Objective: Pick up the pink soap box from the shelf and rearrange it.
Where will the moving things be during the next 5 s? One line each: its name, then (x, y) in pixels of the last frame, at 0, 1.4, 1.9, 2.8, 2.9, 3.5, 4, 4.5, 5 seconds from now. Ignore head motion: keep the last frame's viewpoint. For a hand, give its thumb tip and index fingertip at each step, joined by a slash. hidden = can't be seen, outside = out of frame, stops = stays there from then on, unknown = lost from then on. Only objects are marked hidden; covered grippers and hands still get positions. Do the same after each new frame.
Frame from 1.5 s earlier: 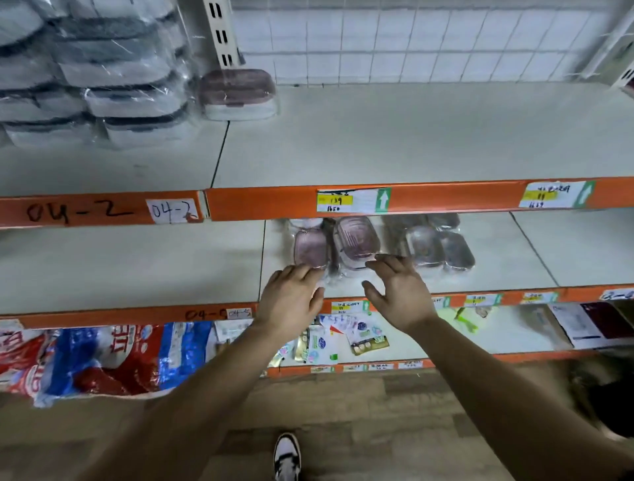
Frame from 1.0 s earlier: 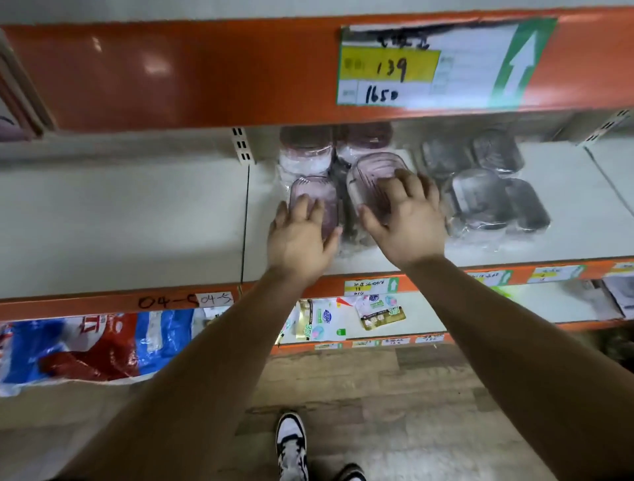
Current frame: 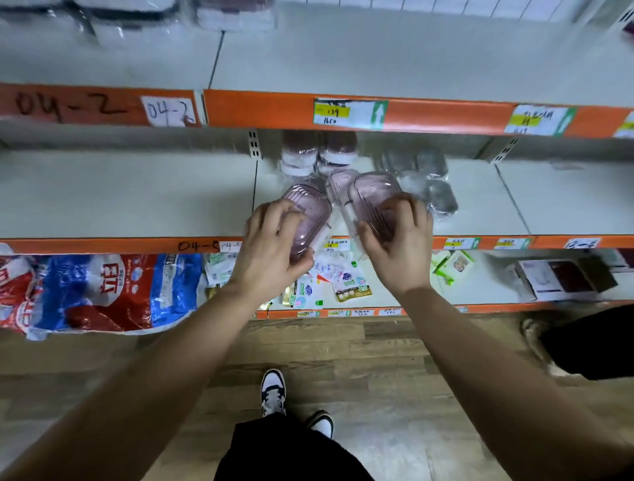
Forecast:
pink soap box: (305, 218) (238, 38) (237, 25) (228, 27) stops
pink soap box: (376, 203) (325, 49) (324, 50) (331, 26) (320, 8) outside outside stops
left hand: (307, 250)/(297, 221) (240, 47)/(236, 7) (244, 33)/(232, 26) (177, 24)/(178, 43) (178, 26)/(179, 46) (167, 26)/(170, 44) (166, 26)/(169, 44) (237, 70)/(236, 81) (308, 198)/(304, 202)
right hand: (363, 222)/(381, 214) (323, 55)/(332, 43) (313, 45)/(339, 42) (323, 20)/(341, 9) (310, 9)/outside outside outside (352, 31)/(354, 29) (393, 181)/(390, 178)

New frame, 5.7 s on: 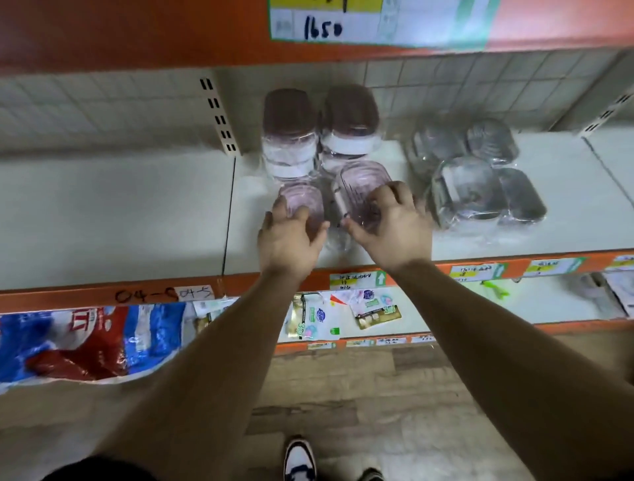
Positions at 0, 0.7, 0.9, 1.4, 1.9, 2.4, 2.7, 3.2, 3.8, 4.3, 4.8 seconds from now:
pink soap box: (301, 205) (319, 251) (333, 272) (291, 180) outside outside outside outside outside outside outside
pink soap box: (364, 191) (416, 225) (481, 245) hidden hidden outside hidden hidden outside outside outside
left hand: (324, 222)/(305, 208) (325, 318)/(305, 268) (343, 363)/(315, 291) unknown
right hand: (346, 219)/(373, 201) (405, 266)/(429, 243) (460, 306)/(491, 270) unknown

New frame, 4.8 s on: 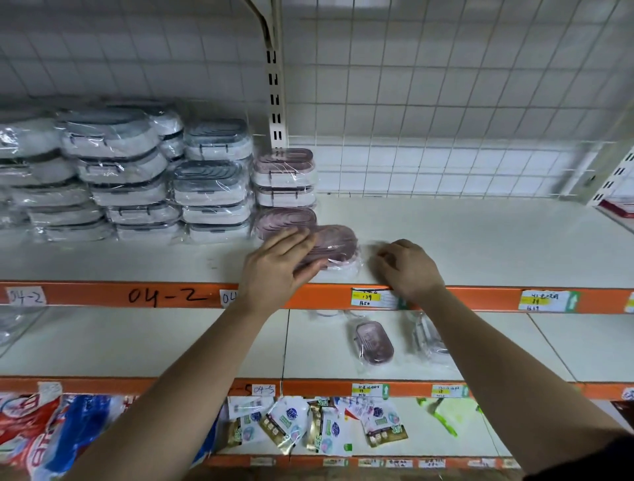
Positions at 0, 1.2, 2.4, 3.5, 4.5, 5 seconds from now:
pink soap box: (325, 247) (287, 221) stops
pink soap box: hidden hidden (333, 286) (344, 349) (342, 262) (348, 248)
pink soap box: (372, 342) (372, 342) (371, 342) (406, 374) (422, 259) (407, 241)
left hand: (319, 255)/(309, 234) (338, 273)/(332, 248) (336, 300)/(332, 283) (347, 370)/(334, 357) (335, 276)/(320, 264) (358, 261)/(334, 251)
right hand: (379, 258)/(381, 260) (429, 292)/(422, 288) (357, 360)/(367, 343) (405, 393)/(412, 380) (427, 267)/(431, 253) (409, 249)/(418, 242)

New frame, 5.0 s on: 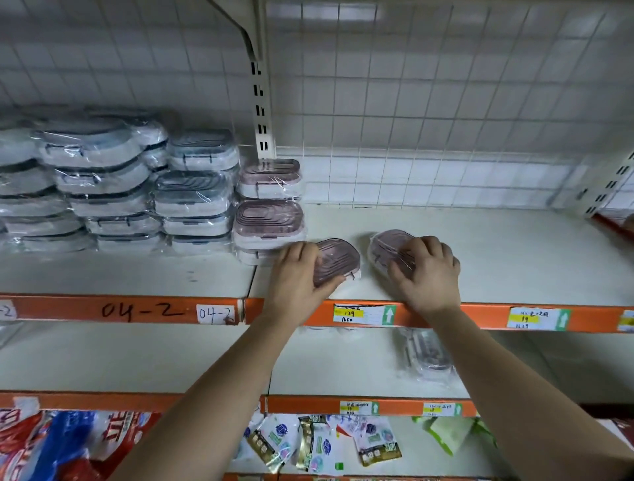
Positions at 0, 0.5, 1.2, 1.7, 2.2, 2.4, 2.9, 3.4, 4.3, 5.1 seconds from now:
pink soap box: (331, 262) (319, 220) (270, 200) (270, 199) (264, 203) stops
pink soap box: (393, 254) (393, 253) (394, 252) (393, 252) (383, 227) (346, 179) (261, 159) (264, 158) stops
left hand: (341, 276)/(316, 265) (320, 233)/(305, 209) (264, 207)/(264, 194) (280, 216)/(257, 196) (250, 233)/(245, 218) (237, 247)/(235, 252) (238, 250)/(235, 264) (239, 251)/(234, 266) (350, 373)/(346, 365) (325, 331)/(321, 305)
right hand: (394, 264)/(404, 256) (393, 262)/(404, 253) (395, 262)/(404, 253) (395, 262)/(404, 252) (383, 235)/(394, 229) (352, 187)/(362, 176) (268, 158)/(265, 148) (278, 156)/(278, 141) (427, 352)/(419, 342) (352, 321)/(360, 298)

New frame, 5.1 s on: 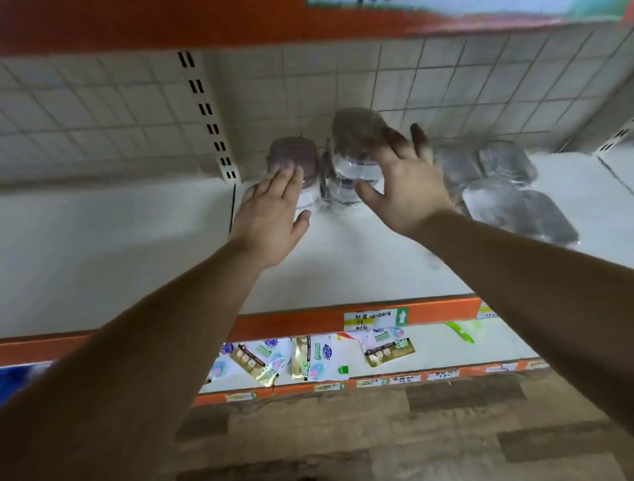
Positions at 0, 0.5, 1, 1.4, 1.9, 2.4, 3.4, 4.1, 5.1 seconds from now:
pink soap box: (294, 167) (294, 161) (306, 225) (392, 378) hidden hidden hidden hidden hidden
pink soap box: (359, 142) (358, 137) (420, 202) outside hidden hidden outside outside outside
left hand: (307, 204)/(296, 161) (317, 180)/(296, 163) (328, 260)/(300, 238) outside/(358, 390) unknown
right hand: (357, 179)/(369, 136) (348, 151)/(372, 131) (409, 231)/(422, 203) outside unknown

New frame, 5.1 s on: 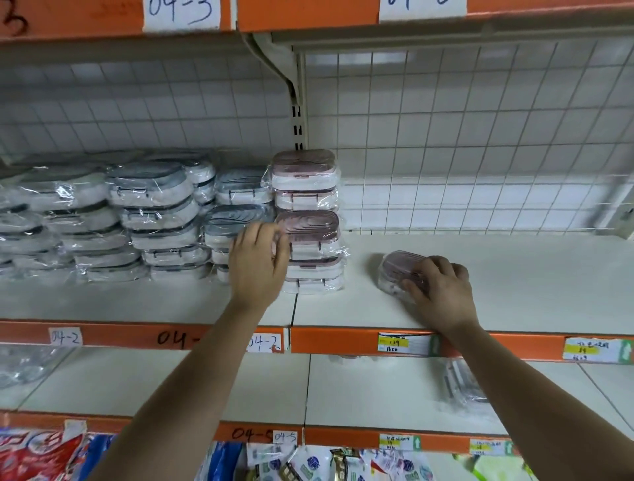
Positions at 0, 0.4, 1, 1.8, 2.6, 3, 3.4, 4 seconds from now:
pink soap box: (404, 275) (403, 233) (295, 214) (309, 218) hidden hidden hidden hidden
pink soap box: (358, 352) (358, 352) (358, 352) (358, 352) (358, 352) (358, 352) (355, 369) (397, 450)
pink soap box: (395, 351) (395, 351) (395, 351) (395, 351) (395, 351) (383, 341) (386, 352) (448, 439)
left hand: (279, 234)/(280, 236) (274, 285)/(274, 291) (279, 289)/(276, 298) (362, 361)/(357, 357) (358, 412)/(351, 388) (362, 362)/(356, 339) (357, 383)/(345, 376) (383, 459)/(369, 431)
right hand: (406, 281)/(416, 276) (410, 242)/(420, 235) (295, 214)/(305, 203) (468, 340)/(460, 332) (415, 405)/(414, 386) (377, 345)/(385, 326) (385, 360)/(395, 348) (438, 445)/(440, 412)

